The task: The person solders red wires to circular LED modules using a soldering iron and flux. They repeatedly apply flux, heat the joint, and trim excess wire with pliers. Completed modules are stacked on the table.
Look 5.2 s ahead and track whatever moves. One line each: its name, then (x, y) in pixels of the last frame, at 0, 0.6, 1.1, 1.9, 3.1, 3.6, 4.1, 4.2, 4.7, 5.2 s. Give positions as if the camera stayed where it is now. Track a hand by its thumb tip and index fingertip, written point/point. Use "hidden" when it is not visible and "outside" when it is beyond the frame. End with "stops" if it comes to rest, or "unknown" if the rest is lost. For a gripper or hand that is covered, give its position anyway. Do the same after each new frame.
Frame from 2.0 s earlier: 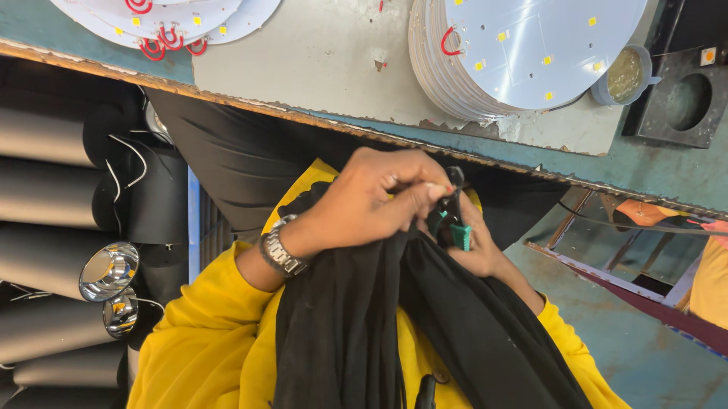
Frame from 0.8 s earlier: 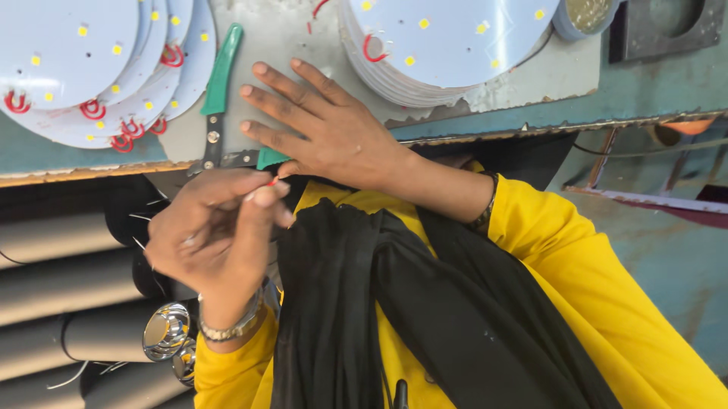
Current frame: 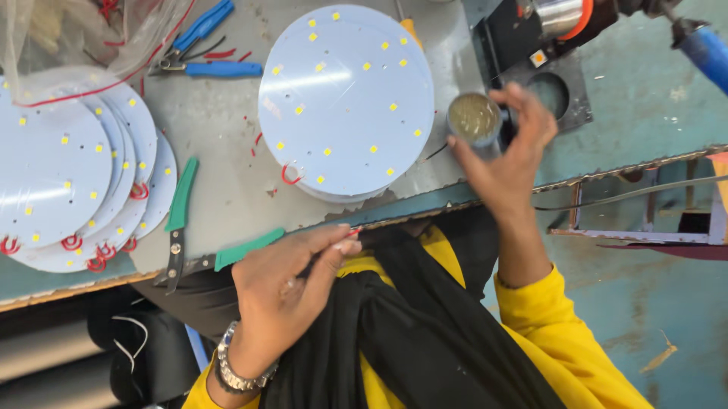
small blue flux cup: (474, 119) (420, 215) (422, 206) (431, 218) (450, 144) stops
blue-handled soldering iron: (696, 41) hidden hidden hidden hidden hidden hidden (707, 176) (574, 188) (561, 201)
short red wire: (354, 232) (379, 221) (400, 212) (404, 223) (302, 170) (295, 172) (288, 174) (288, 174) (285, 180) (291, 175)
left hand: (346, 238)/(343, 225) (395, 227)/(389, 217) (390, 228)/(389, 211) (403, 238)/(389, 231) (300, 180)/(290, 168) (283, 178)/(279, 167) (280, 175)/(268, 169) (280, 176)/(270, 171) stops
right hand: (449, 143)/(515, 90) (402, 227)/(486, 226) (411, 222)/(488, 210) (414, 230)/(501, 219) (563, 125)/(585, 102) unknown

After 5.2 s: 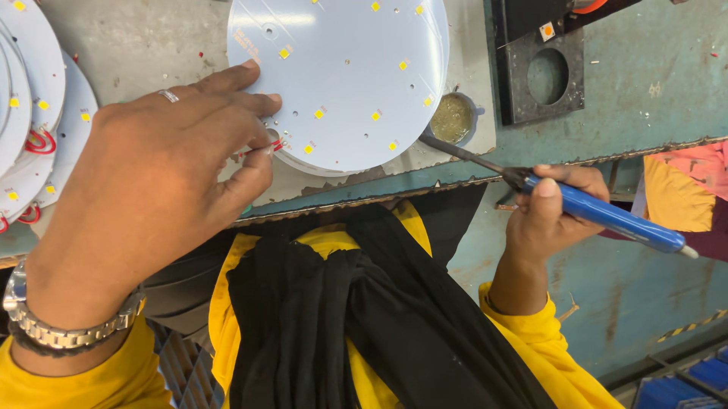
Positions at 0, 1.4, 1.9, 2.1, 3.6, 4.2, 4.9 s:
blue-handled soldering iron: (552, 191) (555, 150) (612, 115) (589, 93) (484, 88) (462, 104) (459, 98)
left hand: (263, 150)/(250, 138) (269, 144)/(258, 134) (281, 145)/(264, 123) (279, 133)/(261, 119) (265, 124)/(257, 121) stops
right hand: (551, 184)/(554, 176) (579, 134)/(559, 141) (647, 103)/(607, 121) (631, 94)/(599, 97) (495, 68)/(509, 60) (461, 92)/(487, 79) (470, 84)/(493, 69)

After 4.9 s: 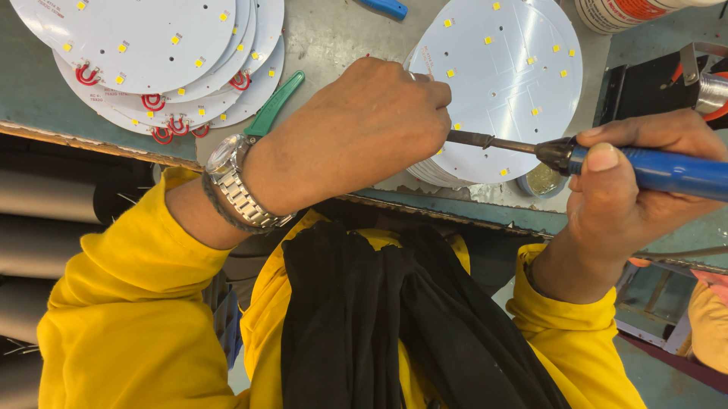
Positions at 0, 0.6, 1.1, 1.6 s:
blue-handled soldering iron: (582, 159) (606, 160) (588, 156) (601, 156)
right hand: (605, 149)/(617, 145) (643, 147)/(643, 151) (628, 141)/(636, 141) (636, 141)/(638, 144)

